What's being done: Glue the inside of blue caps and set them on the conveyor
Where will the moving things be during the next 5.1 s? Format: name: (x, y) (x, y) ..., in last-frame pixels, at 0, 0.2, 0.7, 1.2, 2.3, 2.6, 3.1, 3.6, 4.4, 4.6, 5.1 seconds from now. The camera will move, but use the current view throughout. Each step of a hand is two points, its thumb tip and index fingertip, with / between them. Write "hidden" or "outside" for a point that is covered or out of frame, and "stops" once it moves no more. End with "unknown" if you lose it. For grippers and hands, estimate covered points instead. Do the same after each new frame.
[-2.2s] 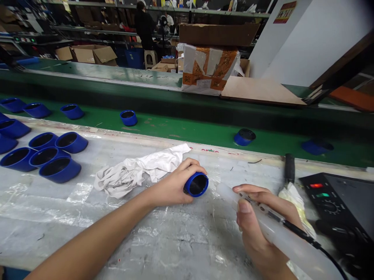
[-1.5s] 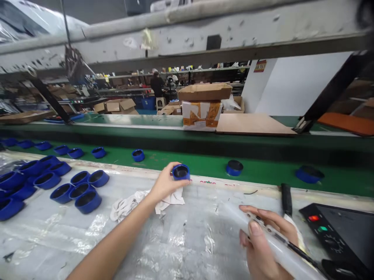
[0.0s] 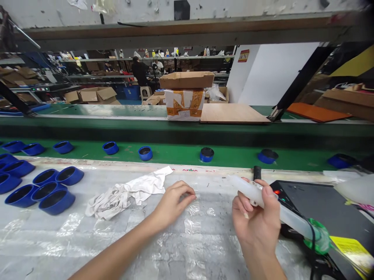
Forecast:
translucent glue syringe with green top: (280, 212) (270, 204) (262, 205) (251, 205) (250, 208) (250, 210) (257, 218) (253, 212) (267, 219) (267, 222) (255, 212)
left hand: (194, 195)/(195, 199) (192, 192)/(192, 197) (197, 175)/(197, 178) (206, 183)/(203, 189) (193, 181)/(197, 193) (188, 185)/(194, 199) (198, 198)/(199, 206) (193, 193)/(200, 206) (202, 206)/(201, 211) (203, 214)/(201, 218) (194, 197)/(200, 209)
right hand: (264, 185)/(257, 183) (268, 188)/(258, 184) (263, 190)/(252, 186) (250, 191)/(242, 186) (238, 191)/(236, 187) (235, 192)/(235, 189) (234, 202)/(239, 197) (235, 194)/(236, 192) (240, 201)/(240, 197) (241, 204)/(240, 200) (235, 192)/(236, 193)

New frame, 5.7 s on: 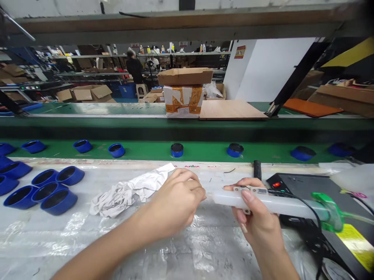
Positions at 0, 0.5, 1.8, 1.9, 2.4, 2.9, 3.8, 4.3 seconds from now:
translucent glue syringe with green top: (271, 205) (293, 224) (315, 254) (328, 261) (330, 260) (310, 254) (287, 248) hidden
small white cloth: (151, 181) (154, 181) (197, 200) (192, 208) (200, 191) (201, 210) (207, 188) (201, 186)
crumpled white rag: (113, 200) (113, 200) (113, 200) (113, 200) (113, 200) (113, 200) (113, 200) (124, 204)
left hand: (202, 196)/(203, 203) (152, 177)/(154, 178) (197, 202)/(197, 209) (186, 203)/(194, 205) (200, 195)/(205, 193) (189, 215)/(196, 222) (195, 194)/(204, 182) (116, 205)/(118, 204)
right hand: (240, 186)/(239, 184) (268, 206)/(263, 203) (293, 231)/(278, 226) (305, 233)/(287, 226) (307, 238)/(290, 232) (289, 236)/(273, 217) (294, 244)/(279, 229) unknown

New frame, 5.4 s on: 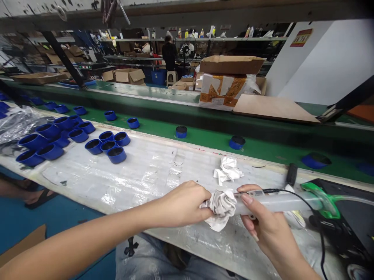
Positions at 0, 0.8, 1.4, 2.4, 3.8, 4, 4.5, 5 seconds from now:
translucent glue syringe with green top: (275, 203) (301, 200) (304, 211) (277, 218) (259, 225) (261, 224) (271, 228) (276, 222)
crumpled white rag: (220, 207) (229, 209) (235, 209) (191, 169) (230, 209) (201, 194) (216, 212) (217, 214)
left hand: (211, 214)/(206, 218) (224, 216)/(219, 220) (221, 212)/(218, 217) (195, 174)/(185, 160) (217, 208)/(226, 214) (193, 187)/(196, 184) (218, 219)/(210, 204) (211, 212)/(219, 214)
right hand: (240, 188)/(238, 190) (258, 194)/(248, 182) (285, 207)/(271, 189) (291, 208)/(265, 198) (258, 212)/(236, 202) (273, 213)/(248, 204) (270, 211)/(254, 203) (265, 206)/(254, 201)

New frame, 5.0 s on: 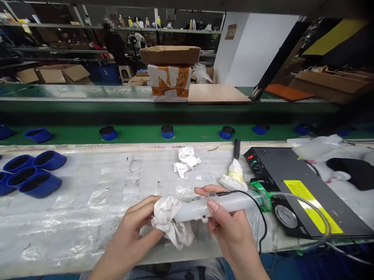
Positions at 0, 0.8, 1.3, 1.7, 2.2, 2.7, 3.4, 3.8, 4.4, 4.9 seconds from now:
translucent glue syringe with green top: (219, 205) (220, 200) (217, 200) (219, 203) (229, 221) (223, 211) (216, 206) (223, 201) (236, 209) (229, 209)
crumpled white rag: (171, 219) (188, 241) (184, 238) (184, 258) outside (175, 268) (176, 231) (166, 232) (158, 204) (158, 200)
left hand: (166, 218)/(175, 216) (180, 238)/(179, 243) (175, 230)/(172, 242) (180, 249)/(175, 254) outside (155, 263)/outside (161, 227)/(164, 240) (163, 238)/(155, 227) (148, 217)/(143, 212) (161, 210)/(143, 201)
right hand: (207, 195)/(204, 189) (204, 193)/(204, 183) (203, 192)/(202, 183) (216, 219)/(207, 182) (249, 214)/(231, 192) (229, 201)/(226, 196) (221, 190)/(221, 195) (231, 185)/(227, 185) (246, 192)/(250, 196) (235, 196)/(237, 198)

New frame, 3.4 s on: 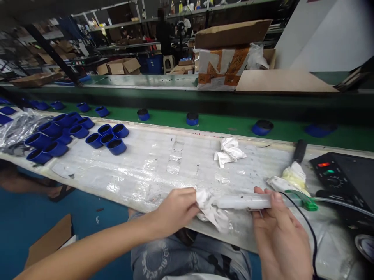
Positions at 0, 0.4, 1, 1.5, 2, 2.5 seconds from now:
translucent glue syringe with green top: (260, 201) (270, 199) (288, 211) (278, 209) (265, 206) (274, 199)
crumpled white rag: (210, 208) (204, 205) (196, 180) (198, 177) (209, 192) (206, 199)
left hand: (198, 200)/(199, 212) (204, 208)/(194, 198) (188, 188)/(182, 184) (202, 185)/(184, 175) (205, 205)/(194, 187) (208, 211)/(194, 195)
right hand: (270, 187)/(269, 192) (287, 186)/(278, 185) (310, 197)/(314, 204) (294, 197)/(292, 201) (281, 189)/(274, 193) (294, 188)/(287, 183)

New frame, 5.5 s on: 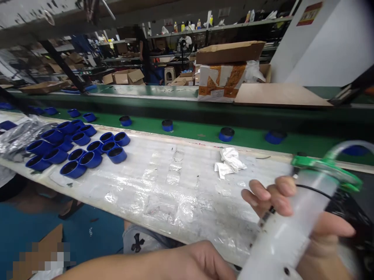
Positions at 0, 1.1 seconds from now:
translucent glue syringe with green top: (289, 229) (290, 238)
left hand: outside (209, 231)/(214, 231)
right hand: (345, 230)/(283, 196) (284, 222)/(293, 223)

